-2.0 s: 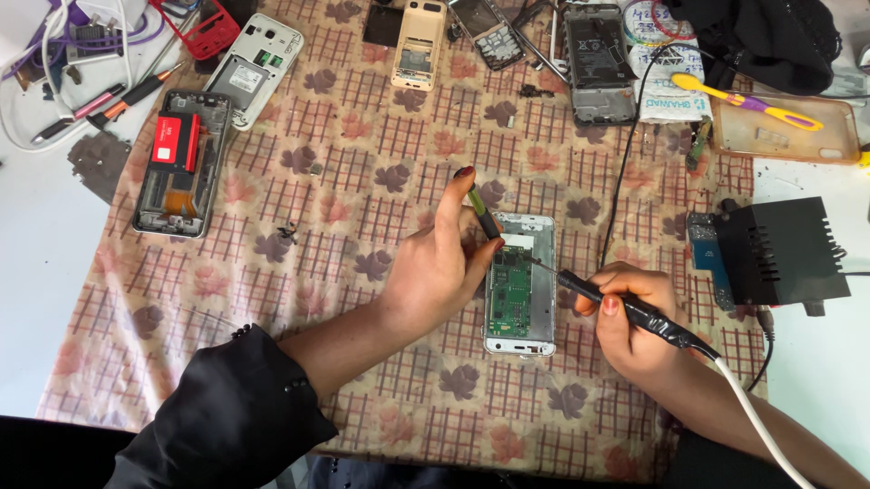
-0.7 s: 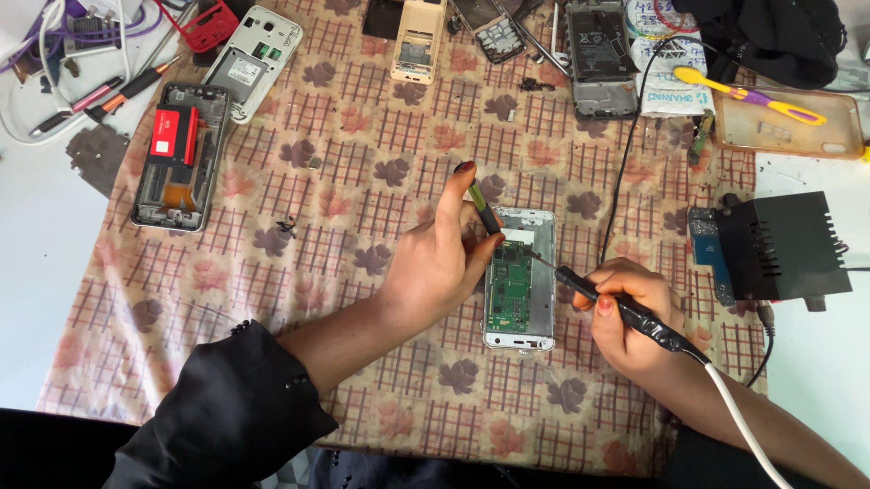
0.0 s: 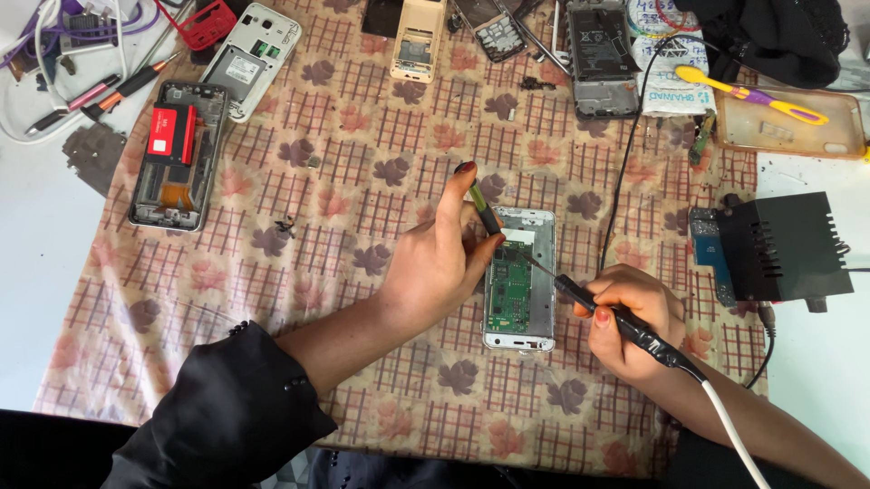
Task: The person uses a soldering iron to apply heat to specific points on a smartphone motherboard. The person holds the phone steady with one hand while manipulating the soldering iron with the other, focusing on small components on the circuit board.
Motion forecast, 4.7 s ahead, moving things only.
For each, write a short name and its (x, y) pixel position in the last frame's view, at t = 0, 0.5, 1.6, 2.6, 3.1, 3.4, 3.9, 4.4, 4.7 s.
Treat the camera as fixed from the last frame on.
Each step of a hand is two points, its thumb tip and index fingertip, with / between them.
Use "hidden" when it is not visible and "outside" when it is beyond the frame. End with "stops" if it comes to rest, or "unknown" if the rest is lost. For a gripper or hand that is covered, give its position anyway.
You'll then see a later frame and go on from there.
black soldering iron: (618, 316) (617, 317) (605, 336) (603, 345) (603, 338) (600, 342) (596, 349) stops
right hand: (592, 308)/(604, 291) (590, 309)/(606, 291) (580, 327)/(594, 309) (577, 337)/(592, 321) (578, 324)/(595, 311) (576, 328)/(593, 317) (572, 333)/(590, 322) stops

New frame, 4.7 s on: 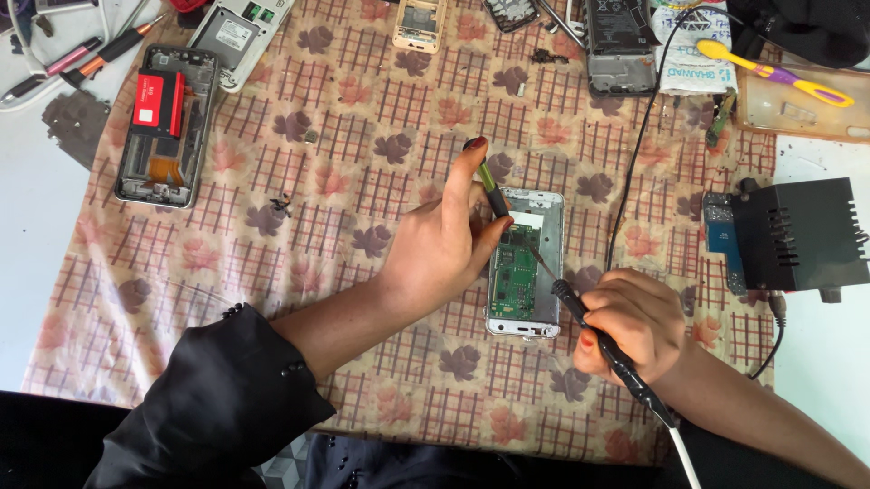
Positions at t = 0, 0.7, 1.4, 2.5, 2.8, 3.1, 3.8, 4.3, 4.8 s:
black soldering iron: (601, 340) (599, 347) (612, 329) (601, 342) (600, 342) (599, 345) (587, 357) (580, 362) (578, 365)
right hand: (579, 325)/(598, 312) (577, 333)/(594, 319) (591, 317)/(608, 303) (579, 328)/(597, 314) (577, 330)/(597, 315) (579, 332)/(595, 318) (569, 335)/(586, 330) (567, 339)/(584, 336) (564, 343)/(581, 340)

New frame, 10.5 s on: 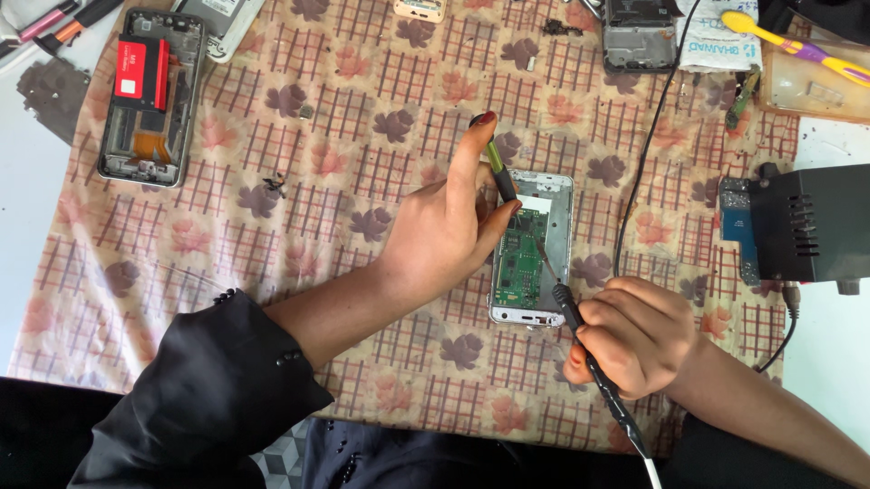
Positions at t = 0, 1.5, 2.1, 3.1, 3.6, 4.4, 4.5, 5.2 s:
black soldering iron: (589, 355) (596, 343) (593, 346) (599, 334) (593, 340) (590, 347) (590, 349) (601, 338)
right hand: (576, 333)/(594, 328) (582, 321)/(598, 313) (579, 324)/(595, 317) (580, 313)/(601, 302) (576, 317)/(597, 309) (574, 323)/(595, 318) (577, 327)/(596, 322) (584, 316)/(605, 305)

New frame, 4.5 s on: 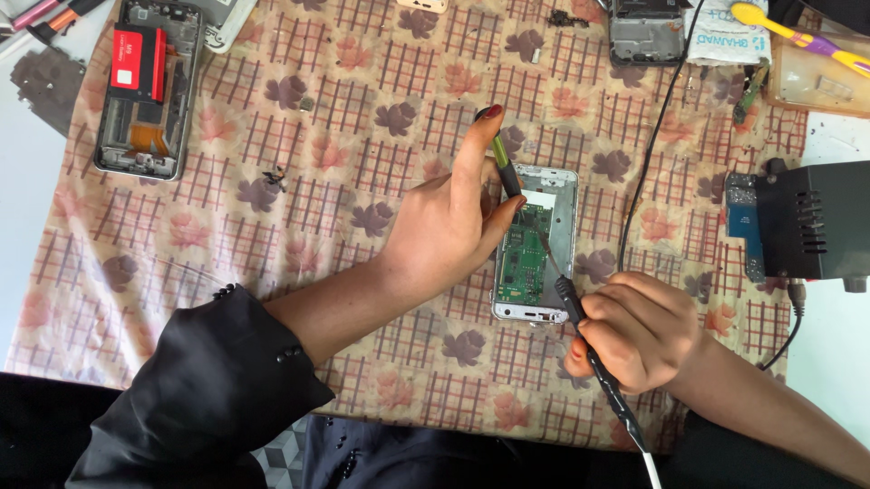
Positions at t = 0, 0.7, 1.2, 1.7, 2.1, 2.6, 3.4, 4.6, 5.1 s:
black soldering iron: (590, 348) (602, 337) (596, 343) (593, 348) (593, 353) (599, 335) (590, 346) (608, 338) (604, 343)
right hand: (577, 326)/(597, 321) (584, 314)/(606, 304) (579, 322)/(600, 317) (580, 325)/(598, 320) (580, 331)/(598, 323) (579, 315)/(601, 304) (574, 324)/(595, 316) (590, 314)/(610, 301) (587, 324)/(610, 310)

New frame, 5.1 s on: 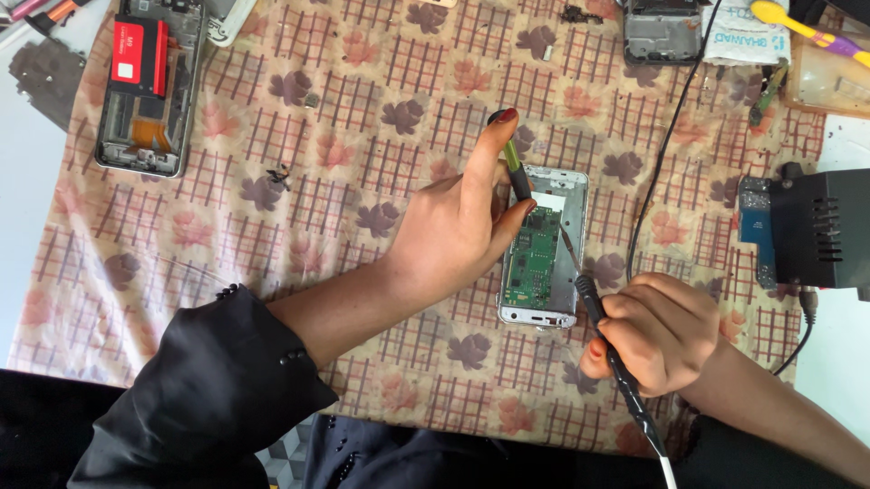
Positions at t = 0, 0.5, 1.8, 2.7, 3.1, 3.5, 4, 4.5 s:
black soldering iron: (609, 348) (603, 356) (600, 353) (596, 359) (599, 348) (595, 353) stops
right hand: (592, 328)/(616, 315) (588, 338)/(608, 324) (586, 327)/(605, 323) (585, 336)/(604, 328) (583, 328)/(605, 320) (583, 332)/(601, 324) stops

